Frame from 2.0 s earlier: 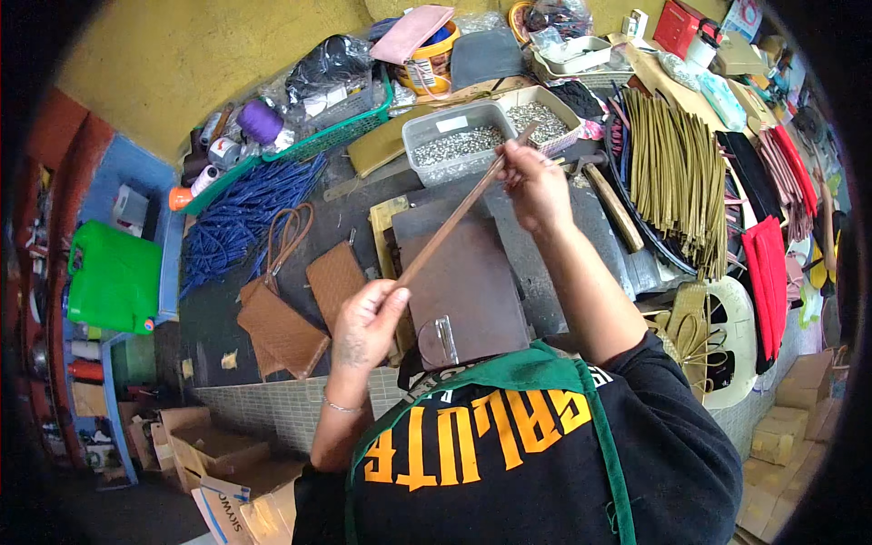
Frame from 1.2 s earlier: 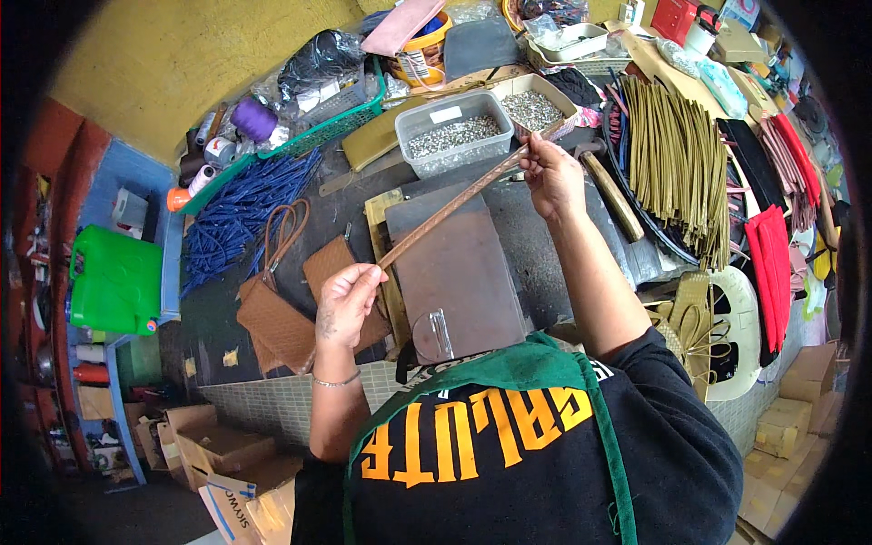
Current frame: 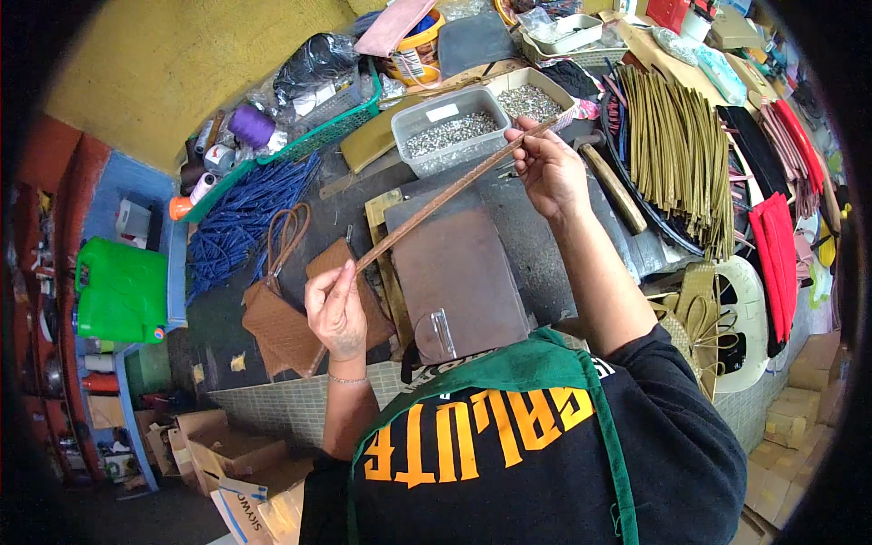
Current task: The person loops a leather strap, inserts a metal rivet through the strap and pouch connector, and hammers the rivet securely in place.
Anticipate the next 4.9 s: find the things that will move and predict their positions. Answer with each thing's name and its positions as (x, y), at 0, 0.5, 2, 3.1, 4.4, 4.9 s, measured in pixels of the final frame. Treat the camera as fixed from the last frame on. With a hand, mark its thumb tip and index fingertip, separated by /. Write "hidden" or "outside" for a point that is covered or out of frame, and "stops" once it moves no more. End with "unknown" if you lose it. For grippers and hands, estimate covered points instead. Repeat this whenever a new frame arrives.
brown leather strap: (436, 204) (437, 203) (491, 212) (447, 190) (376, 229) (392, 224)
brown leather zip pouch: (341, 270) (341, 270) (361, 314) (369, 403) (370, 388) (370, 396)
left hand: (352, 278)/(351, 262) (350, 277)/(347, 261) (353, 231)/(354, 235) (405, 278)/(412, 270) (369, 297)/(374, 292) (388, 289)/(392, 288)

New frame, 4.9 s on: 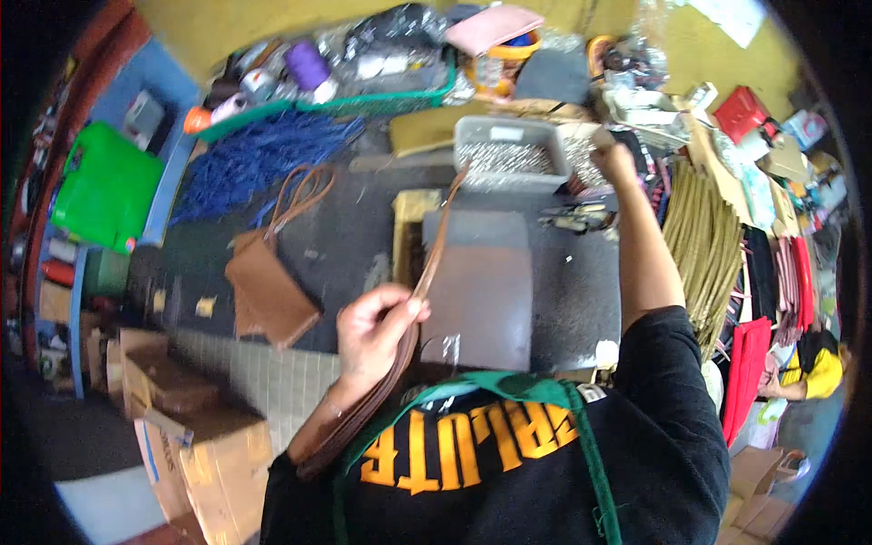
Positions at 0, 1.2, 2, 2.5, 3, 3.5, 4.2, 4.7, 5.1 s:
brown leather strap: (440, 238) (469, 219) (492, 231) (493, 233) (496, 229) (495, 244) (519, 244) (595, 302) (644, 391)
brown leather zip pouch: (365, 406) (378, 381) (377, 389) (374, 398) (370, 401) (373, 414) (360, 426) (359, 435) (358, 443)
small metal rivet: hidden hidden (468, 278) (468, 282) (468, 301) hidden hidden hidden (466, 344)
left hand: (414, 303)/(418, 302) (443, 264)/(444, 263) (456, 283)/(458, 276) (460, 290)/(459, 281) (468, 311)/(456, 311) (471, 322)/(464, 326) (442, 351)/(437, 353) (434, 344)/(434, 335) (454, 357)/(457, 347)
right hand: (589, 154)/(596, 151) (545, 233)/(540, 227) (482, 286)/(481, 274) (474, 291)/(480, 282) (474, 309)/(468, 288) (486, 299)/(478, 271) (579, 168)/(580, 153) (644, 195)/(642, 187) (512, 344)/(490, 327)

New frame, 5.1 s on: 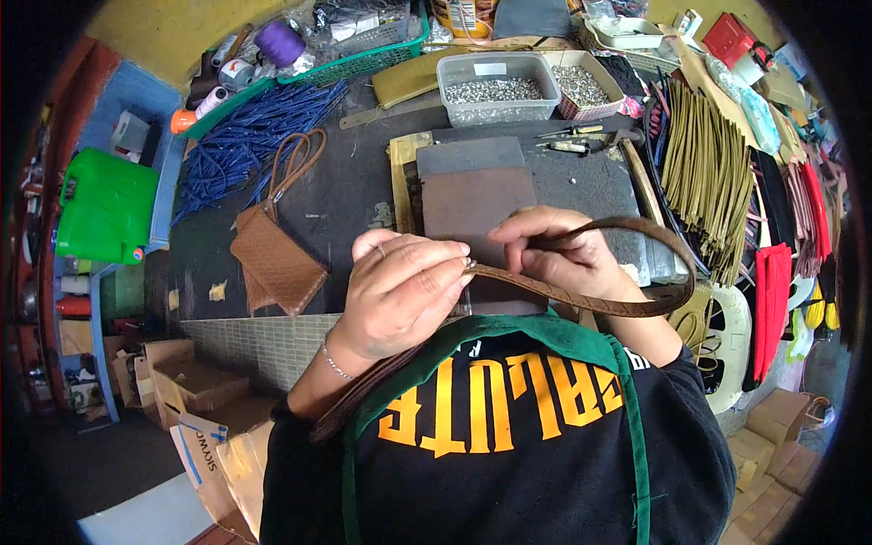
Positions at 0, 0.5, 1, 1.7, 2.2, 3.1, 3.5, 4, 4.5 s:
brown leather strap: (674, 300) (659, 188) (657, 207) (644, 264) (640, 266) (482, 111) (597, 240) (585, 237) (554, 234)
brown leather zip pouch: (365, 386) (358, 388) (365, 381) (352, 401) (351, 400) (388, 317) hidden hidden hidden
small metal rivet: (470, 263) (474, 275) (473, 275) (484, 282) (475, 284) hidden hidden hidden hidden
left hand: (460, 280)/(460, 266) (461, 286)/(464, 274) (472, 288)/(471, 276) (471, 297)/(473, 285) (462, 297)/(463, 285) (399, 245)/(407, 247) (444, 292)/(439, 286) (433, 283)/(435, 282) (432, 287)/(435, 285)
right hand: (521, 260)/(493, 241) (518, 240)/(492, 227) (517, 219)/(506, 204) (505, 259)/(504, 243) (501, 254)/(499, 239) (589, 193)/(589, 197) (702, 198)/(704, 194) (676, 183)/(680, 175) (657, 182)/(670, 170)

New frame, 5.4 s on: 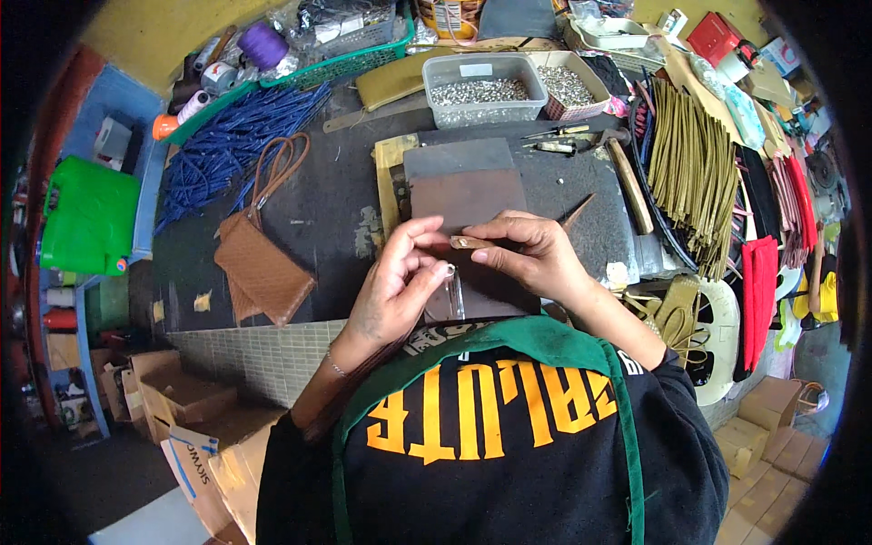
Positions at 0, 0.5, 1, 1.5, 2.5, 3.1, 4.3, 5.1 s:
brown leather strap: (525, 245) (540, 233) (541, 222) (539, 237) hidden hidden hidden hidden
brown leather zip pouch: (331, 406) (342, 385) (403, 319) hidden hidden (364, 320) (387, 293) (374, 289)
left hand: (440, 259)/(443, 233) (442, 253)/(443, 240) (432, 257)/(438, 253) (420, 239)/(418, 240) (406, 278)/(396, 262) (345, 275)/(346, 278) (368, 254)/(371, 254) (345, 244)/(354, 250)
right hand: (479, 259)/(470, 234) (463, 266)/(460, 243) (468, 288)/(449, 260) (456, 273)/(462, 265) (774, 233)/(773, 221) (743, 227)/(744, 233) (713, 203)/(715, 223) (719, 226)/(714, 226)

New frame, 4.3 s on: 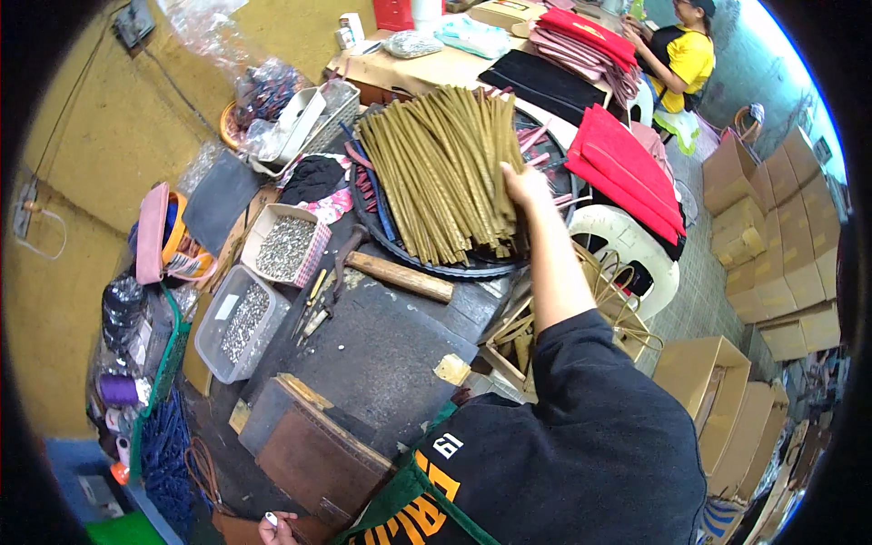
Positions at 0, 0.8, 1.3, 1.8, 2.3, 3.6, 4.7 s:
left hand: (279, 523)/(282, 518) (264, 528)/(274, 521) (265, 526)/(272, 518) (261, 526)/(271, 519) (268, 522)/(271, 515) (259, 516)/(276, 514) (272, 525)/(278, 520)
right hand: (497, 165)/(522, 170) (527, 168)/(525, 171) (521, 189)/(519, 185) (522, 186)/(528, 185) (516, 187)/(530, 189) (515, 200)/(511, 193) (567, 108)/(559, 111)

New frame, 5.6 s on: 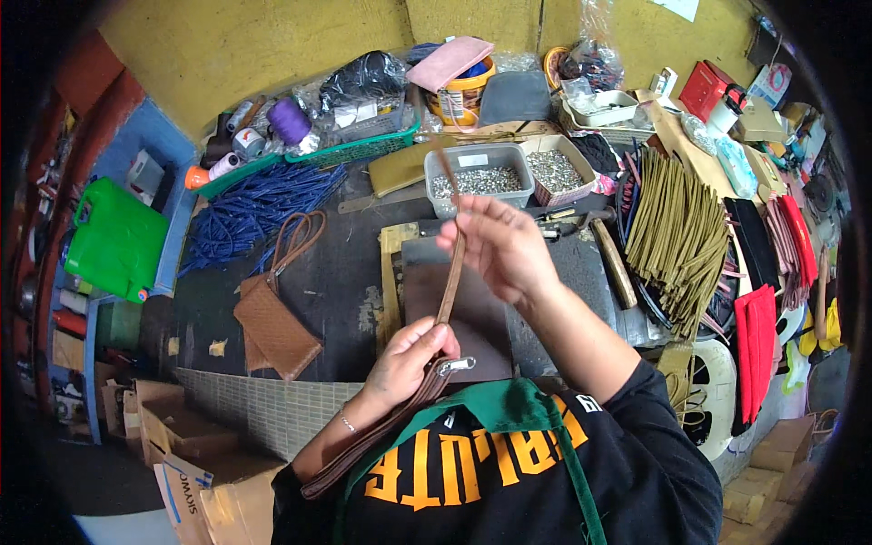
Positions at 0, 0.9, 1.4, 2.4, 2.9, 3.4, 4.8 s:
brown leather zip pouch: (375, 439) (355, 437) (366, 431) (369, 429) (367, 429) (369, 419) (377, 424)
brown leather strap: (458, 252) (460, 205) (474, 251) (493, 305) (540, 209) (522, 193) (519, 267)
left hand: (440, 324)/(451, 349) (394, 328)/(409, 350) (366, 330)/(362, 311) (395, 319)/(402, 305) (417, 343)/(420, 342) (414, 334)/(418, 338) (420, 330)/(418, 332)
right hand: (466, 214)/(458, 203) (501, 117)/(499, 109) (608, 163)/(567, 133) (583, 293)/(579, 282) (612, 273)/(609, 268) (503, 237)/(507, 233) (436, 285)/(438, 280)

